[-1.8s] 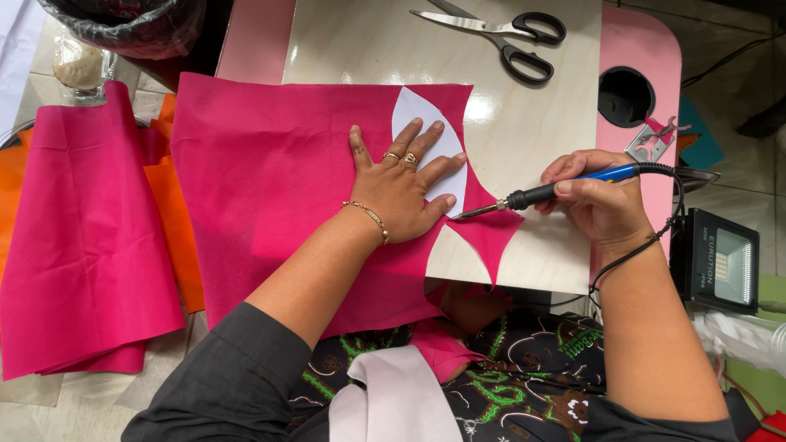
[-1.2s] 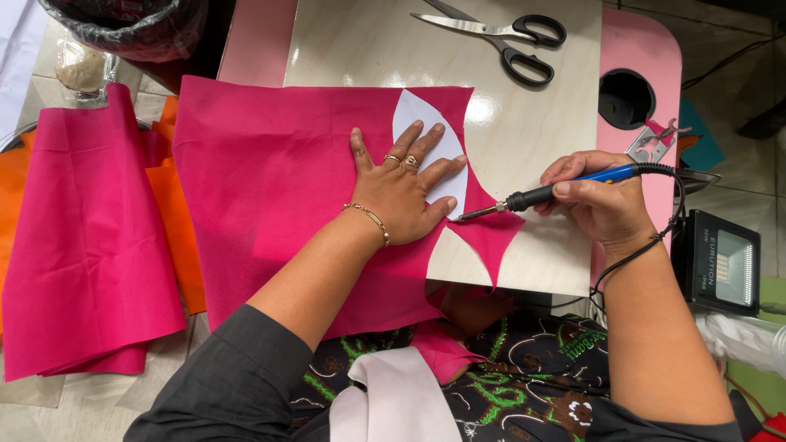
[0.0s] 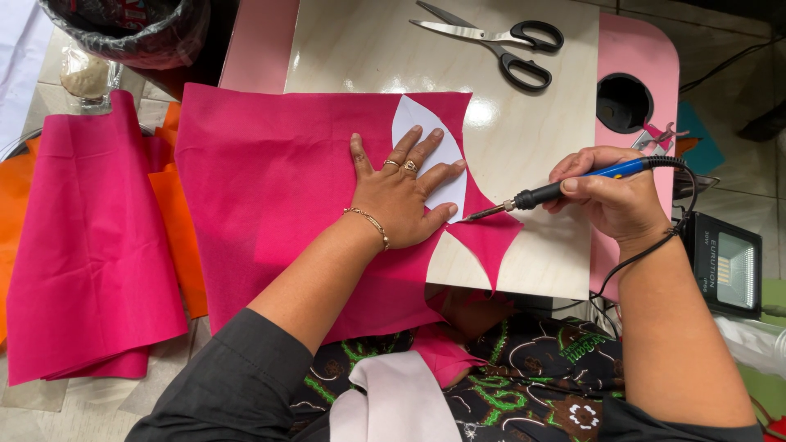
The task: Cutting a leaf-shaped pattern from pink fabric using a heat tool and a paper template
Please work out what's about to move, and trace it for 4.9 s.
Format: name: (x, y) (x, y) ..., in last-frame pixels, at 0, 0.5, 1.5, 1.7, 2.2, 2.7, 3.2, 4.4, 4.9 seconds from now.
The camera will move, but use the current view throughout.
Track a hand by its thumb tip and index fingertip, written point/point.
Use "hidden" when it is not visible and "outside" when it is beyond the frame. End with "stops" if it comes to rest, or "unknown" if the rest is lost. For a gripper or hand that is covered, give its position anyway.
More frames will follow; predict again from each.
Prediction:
blue and black soldering iron: (553, 190) (558, 190) (680, 166) (727, 194) (647, 276) (474, 300) (405, 241) (382, 214) (382, 214)
left hand: (457, 204)/(461, 165) (457, 204)/(461, 166) (462, 208)/(461, 165) (460, 209)/(453, 156) (406, 172)/(434, 159) (406, 147)/(437, 147) (411, 151)/(437, 148) (417, 153)/(429, 150) (416, 152)/(430, 151)
right hand: (565, 188)/(573, 188) (572, 187)/(581, 188) (670, 191)/(659, 182) (715, 189)/(714, 186) (639, 287)/(653, 287) (466, 313)/(474, 300) (408, 254)/(401, 245) (383, 227)/(378, 212) (385, 227)/(379, 213)

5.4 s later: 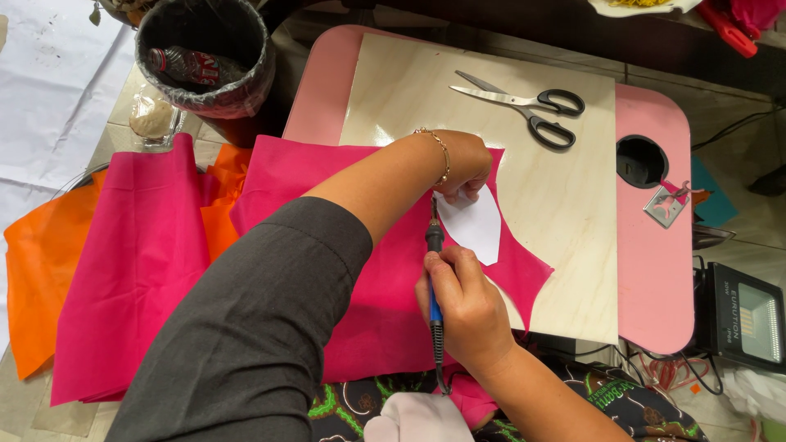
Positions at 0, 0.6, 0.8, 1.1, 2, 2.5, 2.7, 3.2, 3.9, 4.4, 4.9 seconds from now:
blue and black soldering iron: (435, 258) (438, 262) (440, 264) (443, 268) (457, 278) (474, 279) (481, 277) (499, 284) (510, 286) (517, 285) (527, 286)
left hand: (452, 198)/(460, 196) (448, 196)/(463, 198) (446, 195)/(465, 199) (447, 195)/(467, 198) (442, 199)/(467, 197) (439, 200)/(466, 198) (440, 199)/(468, 197) (446, 202)/(467, 197) (451, 206)/(469, 198) (447, 216)/(469, 202) (445, 205)/(462, 204)
right hand: (436, 269)/(433, 257) (440, 271)/(438, 263) (443, 273)/(441, 265) (446, 274)/(444, 269) (455, 287)/(457, 278) (472, 285)/(473, 276) (478, 284)/(479, 275) (489, 285)/(491, 278) (501, 286)/(503, 277) (509, 287)/(511, 279) (521, 289)/(524, 281)

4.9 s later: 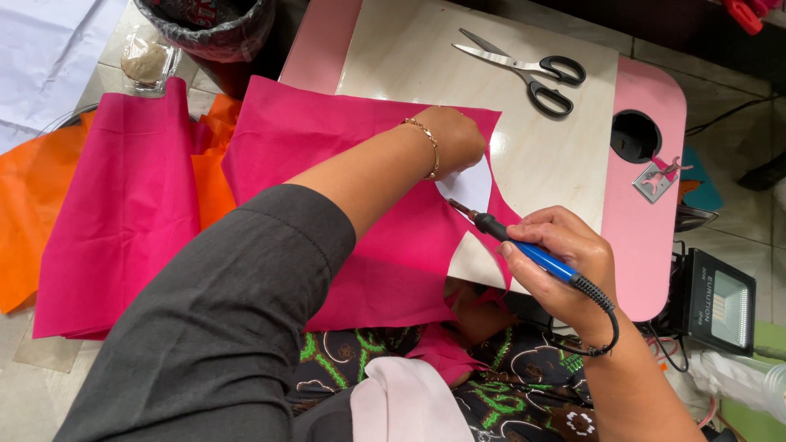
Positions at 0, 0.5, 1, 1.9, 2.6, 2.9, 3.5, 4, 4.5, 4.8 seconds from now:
blue and black soldering iron: (511, 238) (514, 245) (517, 248) (523, 252) (531, 257) (533, 259) (539, 263) (544, 267) (548, 270) (550, 271)
left hand: (438, 166)/(455, 166) (436, 182)/(453, 175) (428, 198)/(454, 181) (429, 205)/(454, 184) stops
right hand: (505, 241)/(508, 233) (508, 247)/(511, 239) (511, 251)/(514, 243) (517, 255)/(521, 247) (525, 260)/(528, 253) (527, 263)/(531, 255) (532, 268)/(535, 260) (537, 276)/(542, 265) (544, 280)/(548, 270) (544, 282)/(549, 270)

